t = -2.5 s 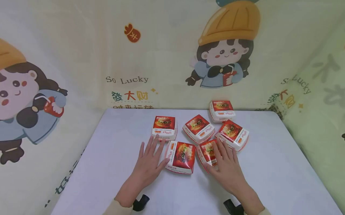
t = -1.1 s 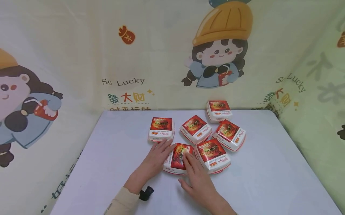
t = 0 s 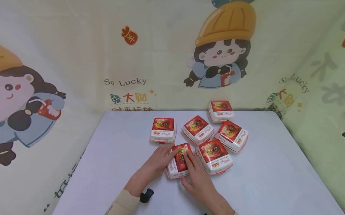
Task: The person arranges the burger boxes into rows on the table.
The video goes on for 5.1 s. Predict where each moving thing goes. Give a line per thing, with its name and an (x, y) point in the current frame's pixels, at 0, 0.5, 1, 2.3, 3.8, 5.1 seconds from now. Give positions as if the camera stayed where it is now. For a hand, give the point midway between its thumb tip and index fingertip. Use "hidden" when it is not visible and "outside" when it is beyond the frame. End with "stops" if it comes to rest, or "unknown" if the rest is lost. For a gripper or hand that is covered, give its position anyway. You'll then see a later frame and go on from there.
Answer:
red and white burger box: (180, 160) (180, 162) (181, 162) (179, 163) (171, 165) (164, 165)
left hand: (174, 159) (174, 163) (175, 165) (174, 169) (168, 173) (161, 173)
right hand: (181, 168) (179, 169) (178, 171) (178, 172) (174, 173) (169, 176)

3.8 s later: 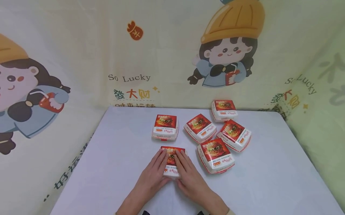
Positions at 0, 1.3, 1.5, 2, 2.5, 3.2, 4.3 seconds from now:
red and white burger box: (172, 162) (165, 162) stops
left hand: (169, 170) (162, 169) (163, 168) (163, 170) (168, 171) (180, 169) (198, 167)
right hand: (175, 170) (170, 173) (170, 173) (168, 174) (177, 174) (195, 167) (224, 161)

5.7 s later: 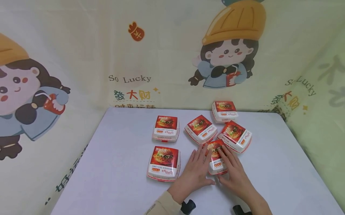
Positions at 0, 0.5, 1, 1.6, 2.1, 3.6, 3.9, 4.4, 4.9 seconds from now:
red and white burger box: (216, 157) (216, 157) (215, 157) (212, 158) (212, 161) (201, 162) (199, 163) (196, 164) (196, 166)
right hand: (218, 165) (218, 166) (218, 166) (215, 167) (217, 169) (203, 170) (201, 170) (199, 172) (198, 174)

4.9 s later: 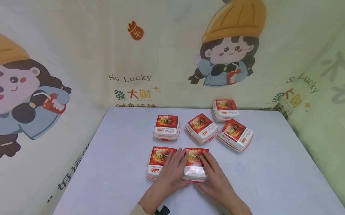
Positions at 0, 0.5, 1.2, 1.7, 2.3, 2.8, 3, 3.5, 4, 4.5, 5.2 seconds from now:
left hand: (190, 169) (193, 170) (201, 161) (210, 158) (221, 154) (225, 151) (229, 151) (235, 147) (239, 143) stops
right hand: (199, 172) (199, 171) (217, 162) (226, 158) (230, 154) (238, 145) (243, 143) (251, 140) (255, 141) (254, 143) (248, 145)

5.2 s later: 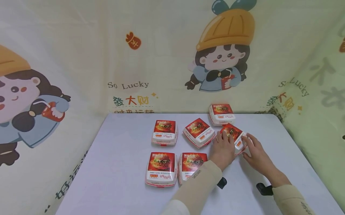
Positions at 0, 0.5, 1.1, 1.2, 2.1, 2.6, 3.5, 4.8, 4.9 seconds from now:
red and white burger box: (231, 139) (231, 139) (232, 140) (231, 141) (232, 143) (231, 146) (231, 152) (235, 161) (235, 162)
left hand: (236, 148) (237, 148) (236, 146) (236, 146) (233, 147) (230, 150) (230, 156) unknown
right hand: (245, 147) (244, 149) (243, 150) (243, 150) (241, 155) (236, 155) (233, 159) (237, 167) (237, 168)

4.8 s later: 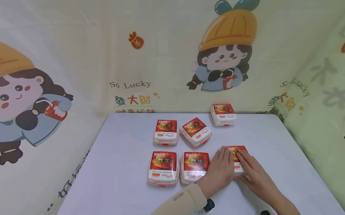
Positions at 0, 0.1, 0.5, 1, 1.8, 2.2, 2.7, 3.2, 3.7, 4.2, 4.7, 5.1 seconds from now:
right hand: (239, 167) (239, 168) (238, 170) (238, 172) (238, 171) (238, 172) (237, 168) (224, 155) (214, 150) (206, 148) (199, 146) (189, 141)

